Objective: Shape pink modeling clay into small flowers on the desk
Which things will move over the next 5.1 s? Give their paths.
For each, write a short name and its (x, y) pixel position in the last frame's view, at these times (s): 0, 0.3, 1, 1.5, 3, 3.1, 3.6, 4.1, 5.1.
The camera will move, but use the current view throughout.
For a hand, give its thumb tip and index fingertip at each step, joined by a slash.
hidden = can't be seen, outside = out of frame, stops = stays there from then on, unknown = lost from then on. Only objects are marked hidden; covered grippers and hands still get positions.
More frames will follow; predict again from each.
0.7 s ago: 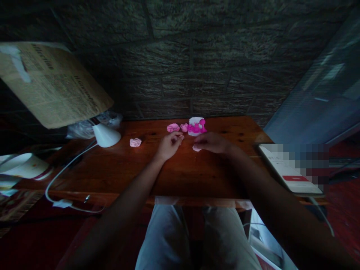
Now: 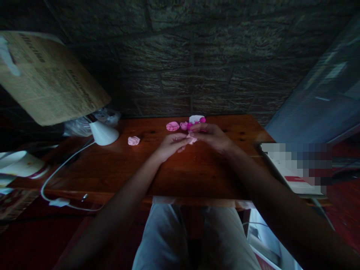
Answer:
left hand: (193, 139)/(192, 141) (191, 140)/(188, 141) (189, 139)/(187, 141) (189, 136)/(187, 140) (189, 135)/(186, 144) (188, 134)/(185, 144) (187, 134)/(183, 141) stops
right hand: (190, 136)/(189, 132) (188, 137)/(187, 140) stops

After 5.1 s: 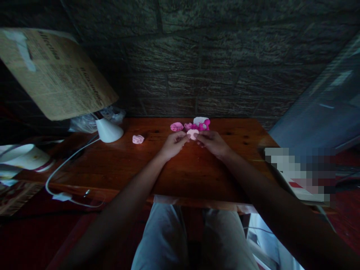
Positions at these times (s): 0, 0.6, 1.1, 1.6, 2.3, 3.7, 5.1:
flat pale pink clay petal: (192, 134) (192, 133) (191, 133) (191, 135) (192, 136) (193, 137) (187, 143)
left hand: (193, 135)/(188, 142) (194, 137)/(190, 141) (193, 136)/(187, 142) (194, 137)/(191, 143) (194, 136)/(190, 143) (195, 137)/(189, 144) (189, 136)/(181, 147)
right hand: (191, 135)/(193, 139) (191, 134)/(192, 138) (191, 133)/(192, 139) (190, 135)/(190, 138) (190, 135)/(191, 141) (309, 162)/(299, 162) (187, 146)/(188, 145)

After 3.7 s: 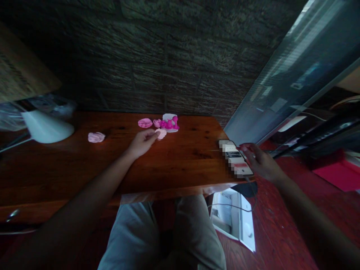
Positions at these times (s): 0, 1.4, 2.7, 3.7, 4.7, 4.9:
flat pale pink clay petal: (161, 133) (155, 139) (171, 145) stops
left hand: (163, 133)/(157, 140) (157, 132)/(149, 143) (160, 138)/(160, 133) (158, 140)/(157, 140) (163, 139)/(163, 137) (165, 139)/(163, 137)
right hand: (242, 148)/(238, 149) (155, 142)/(156, 141) (160, 133)/(158, 134) (160, 139)/(156, 139) (160, 137)/(159, 137) (169, 139)/(165, 137)

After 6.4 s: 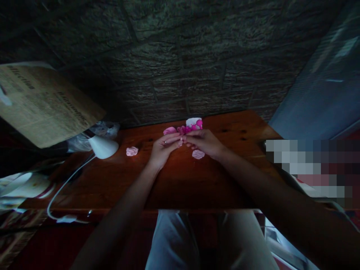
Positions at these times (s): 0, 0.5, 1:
left hand: (182, 142)/(180, 135) (176, 137)/(174, 134) (182, 143)/(179, 139)

